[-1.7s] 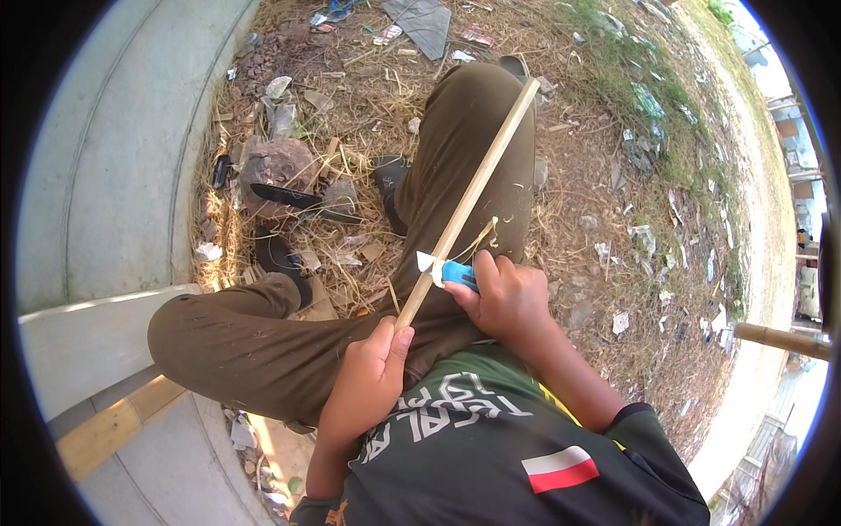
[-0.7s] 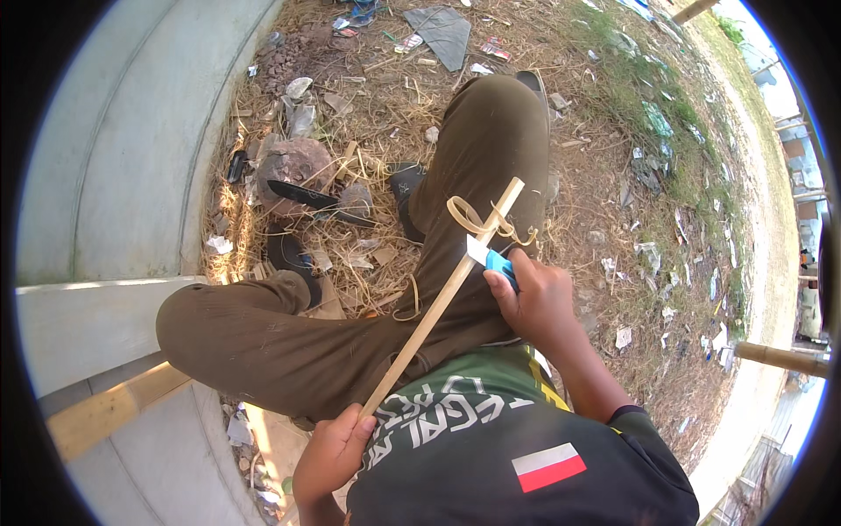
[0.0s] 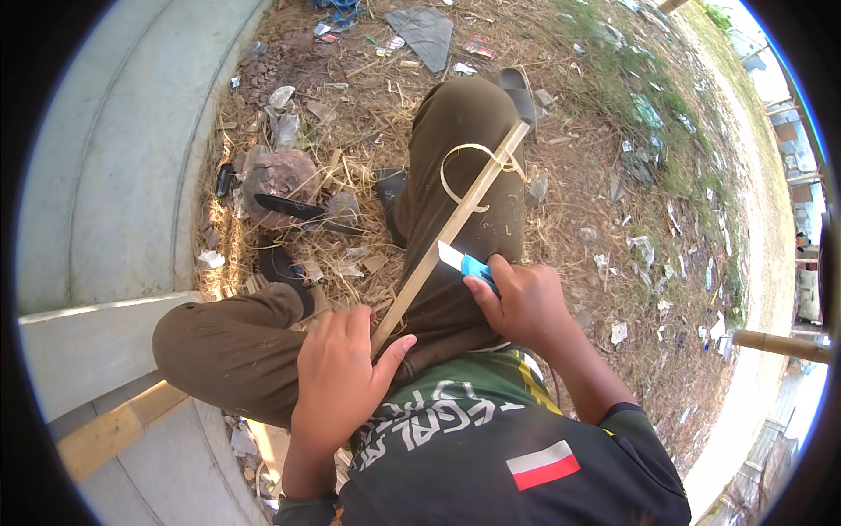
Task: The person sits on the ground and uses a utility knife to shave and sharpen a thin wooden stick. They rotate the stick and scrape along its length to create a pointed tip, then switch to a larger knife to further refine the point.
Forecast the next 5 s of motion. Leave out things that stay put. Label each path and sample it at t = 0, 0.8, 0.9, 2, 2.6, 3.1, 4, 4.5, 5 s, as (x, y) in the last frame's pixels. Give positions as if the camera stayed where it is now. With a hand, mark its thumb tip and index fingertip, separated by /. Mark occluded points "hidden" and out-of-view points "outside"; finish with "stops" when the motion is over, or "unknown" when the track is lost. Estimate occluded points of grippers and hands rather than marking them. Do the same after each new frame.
thin wooden stick: (411, 289) (455, 264) (456, 264) (406, 339) (415, 253) (444, 253) (392, 353) (451, 258) (457, 263)
blue utility knife: (476, 270) (492, 261) (492, 261) (488, 258) (533, 226) (476, 244) (520, 211) (492, 251) (498, 237)
left hand: (409, 331)/(371, 316) (455, 281)/(437, 295) (454, 281)/(436, 296) (395, 377)/(377, 390) (399, 313)/(392, 323) (436, 285)/(423, 292) (376, 396)/(367, 406) (434, 292)/(431, 324) (442, 292)/(435, 325)
right hand: (470, 282)/(502, 287) (481, 273)/(516, 278) (480, 273)/(515, 278) (472, 267)/(507, 275) (528, 238)/(523, 249) (471, 253)/(499, 260) (506, 232)/(516, 253) (482, 264)/(507, 264) (485, 251)/(512, 263)

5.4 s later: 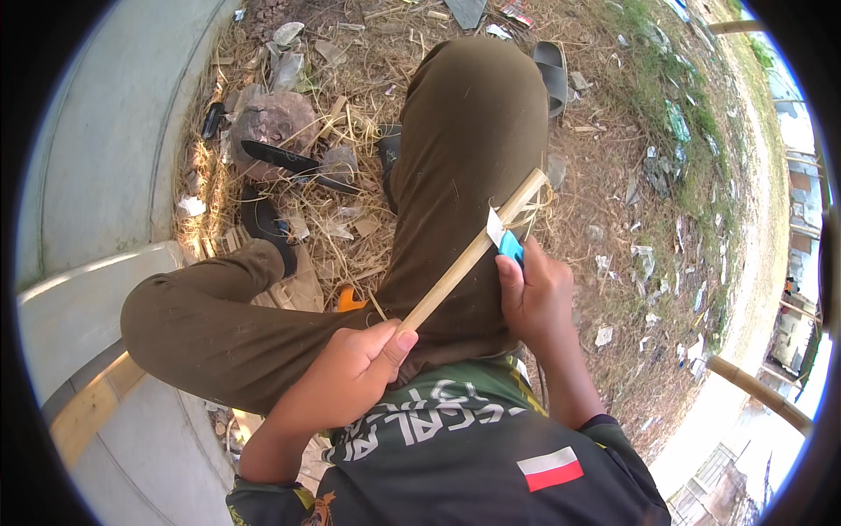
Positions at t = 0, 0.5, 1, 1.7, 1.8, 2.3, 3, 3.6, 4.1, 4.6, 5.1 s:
thin wooden stick: (438, 295) (400, 346) (321, 287) (307, 125) (276, 136) (251, 170) (258, 189) (259, 196) (257, 175) (237, 176) (228, 168)
blue utility knife: (510, 246) (536, 234) (564, 208) outside outside outside outside (275, 120) (321, 25) (300, 29) (271, 89)
left hand: (411, 333)/(399, 362) (364, 400)/(356, 425) (313, 346)/(343, 374) (298, 210)/(323, 204) (270, 190)/(303, 184) (255, 166)/(276, 167) (265, 164)/(274, 174) (274, 169)/(271, 173) (267, 193)/(262, 204) (257, 207)/(246, 216) (248, 199)/(239, 212)
right hand: (489, 261)/(519, 266) (524, 242)/(526, 259) (546, 217)/(487, 218) outside outside outside outside (292, 121)/(316, 111) (336, 42)/(346, 46) (328, 39)/(335, 43) (308, 78)/(316, 80)

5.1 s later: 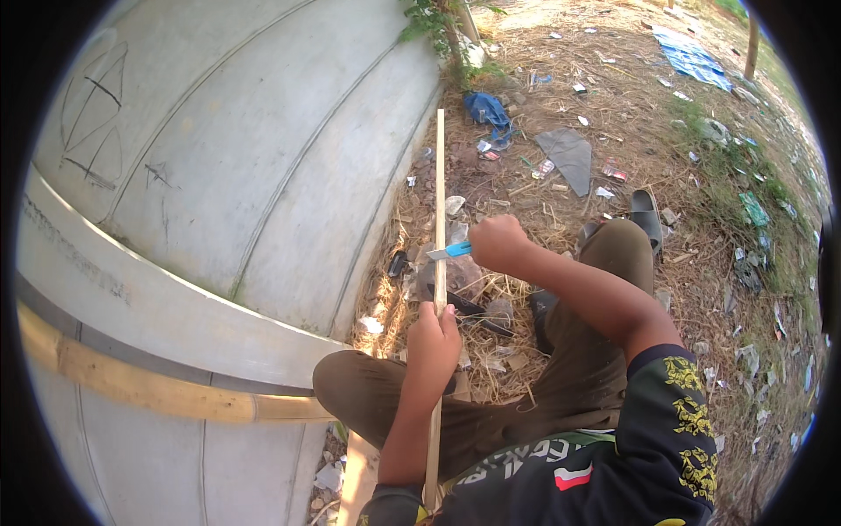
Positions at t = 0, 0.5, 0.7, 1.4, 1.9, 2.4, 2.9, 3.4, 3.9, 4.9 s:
thin wooden stick: (440, 289) (435, 292) (449, 297) (438, 355) (435, 364) (439, 374) (413, 344) (433, 343) (428, 348) (236, 249)
blue utility knife: (460, 249) (453, 251) (469, 223) (473, 233) (466, 225) (462, 246) (430, 310) (439, 303) (434, 316) (458, 231)
left hand: (452, 309)/(441, 318) (448, 310)/(437, 318) (456, 316)/(444, 319) (440, 419)/(429, 424) (442, 433)/(429, 439) (443, 444)/(431, 448) (427, 401)/(417, 409) (451, 408)/(440, 419) (448, 410)/(437, 421) (241, 264)/(262, 265)
right hand: (484, 244)/(488, 246) (479, 255)/(483, 256) (491, 236)/(494, 236) (497, 240)/(499, 241) (489, 234)/(490, 235) (482, 257)/(484, 258) (456, 311)/(460, 310) (471, 300)/(473, 298) (468, 298)/(472, 300) (438, 258)/(449, 265)

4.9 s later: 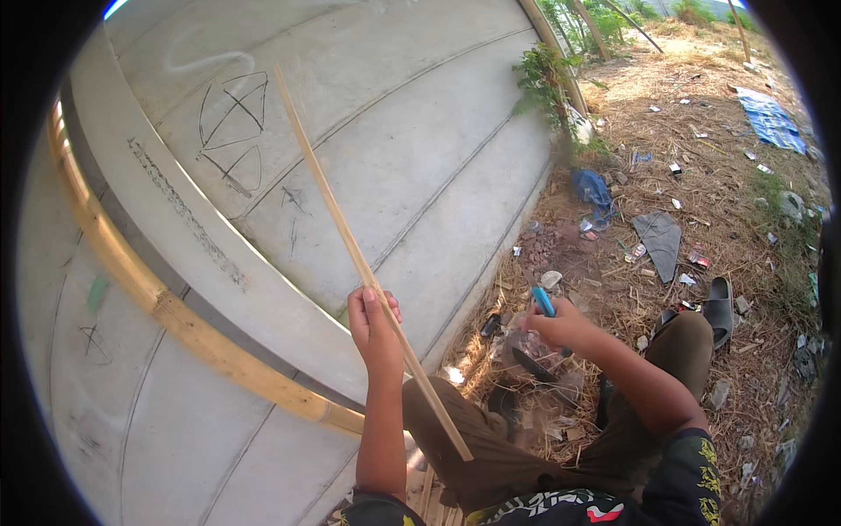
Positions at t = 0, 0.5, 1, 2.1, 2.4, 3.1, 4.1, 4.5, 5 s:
thin wooden stick: (368, 279) (402, 278) (501, 256) (518, 266) (575, 287) (582, 297) (582, 289) (556, 331) (584, 363)
blue utility knife: (544, 302) (522, 338) (539, 307) (545, 289) (596, 329) (619, 229) (625, 189) (613, 194) (644, 132)
left hand: (370, 291)/(385, 296) (415, 298)/(427, 298) (501, 335)/(526, 343) (517, 345)/(528, 377) (554, 356)/(562, 387) (563, 366)/(570, 396) (557, 356)/(555, 391) (516, 421)/(511, 454) (489, 498)/(499, 511)
right hand: (523, 322)/(532, 330) (506, 353)/(503, 349) (519, 296)/(543, 304) (534, 282)/(544, 283) (582, 314)/(588, 315) (601, 243)/(609, 246) (620, 197)/(624, 193) (609, 201)/(612, 196) (643, 138)/(650, 148)

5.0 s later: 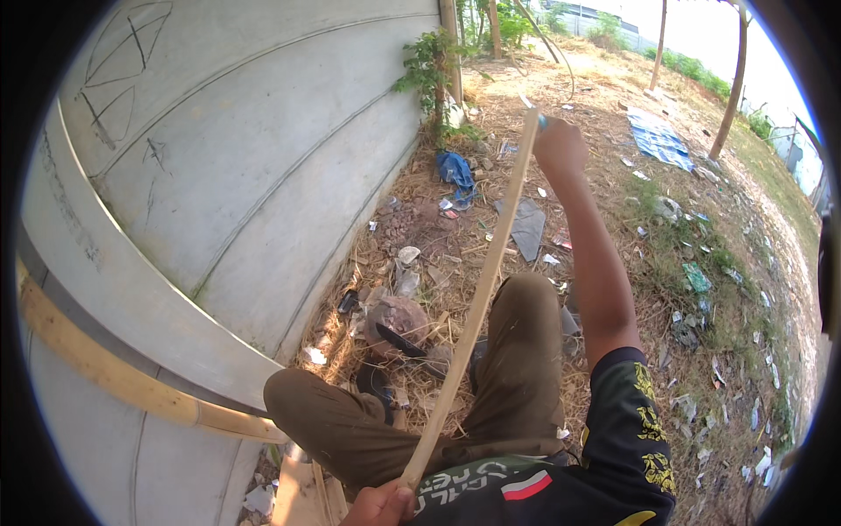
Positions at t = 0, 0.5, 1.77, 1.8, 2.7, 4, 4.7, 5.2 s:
thin wooden stick: (470, 331) (408, 334) (416, 352) (419, 354) (437, 335) (465, 338) (430, 322) (449, 333)
blue utility knife: (541, 121) (455, 338) (444, 331) (442, 338) (460, 298) (521, 176) (489, 249) (507, 236)
left hand: (407, 482)/(419, 493) (409, 408)/(413, 428) (418, 410)/(420, 425) (420, 412)/(421, 426) (437, 418)/(430, 431) (451, 435)/(443, 440) (426, 355)/(430, 367) (439, 365)/(443, 378)
right hand: (539, 126)/(543, 136) (459, 324)/(466, 324) (449, 324)/(454, 321) (449, 325)/(455, 321) (471, 278)/(476, 277) (525, 189)/(529, 194) (494, 202)/(474, 222) (483, 216)/(480, 226)

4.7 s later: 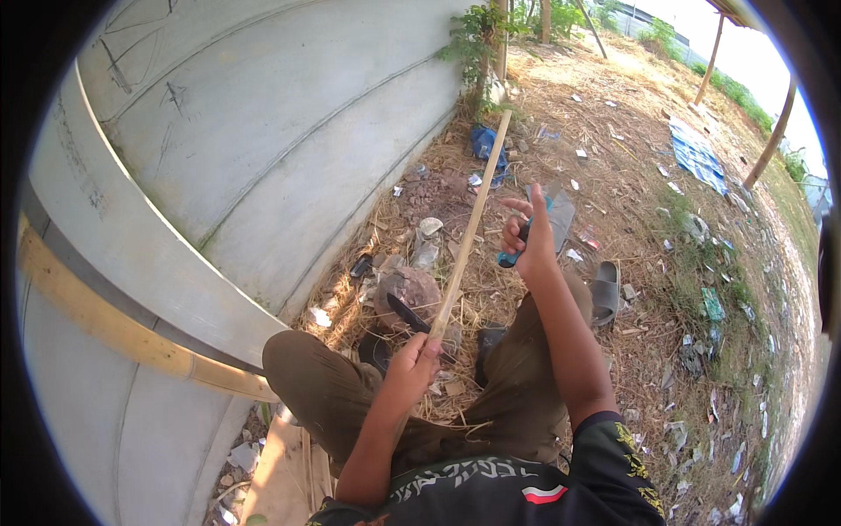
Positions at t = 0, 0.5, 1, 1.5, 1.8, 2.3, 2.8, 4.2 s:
thin wooden stick: (447, 305) (465, 320) (441, 320) (414, 316) (403, 316) stops
blue utility knife: (520, 237) (541, 226) (509, 235) (431, 304) (429, 299) (426, 265) (423, 301) (428, 269)
left hand: (437, 340)/(439, 352) (449, 351)/(451, 365) (436, 345)/(442, 355) (416, 329)/(421, 342) (407, 328)/(412, 342) (403, 323)/(408, 339) (407, 325)/(410, 339) (407, 332)/(407, 345)
right hand: (534, 189)/(509, 206) (520, 201)/(514, 211) (503, 237)/(507, 242) (444, 306)/(449, 305) (443, 293)/(447, 295) (438, 263)/(443, 266) (435, 296)/(439, 296) (441, 262)/(444, 263)

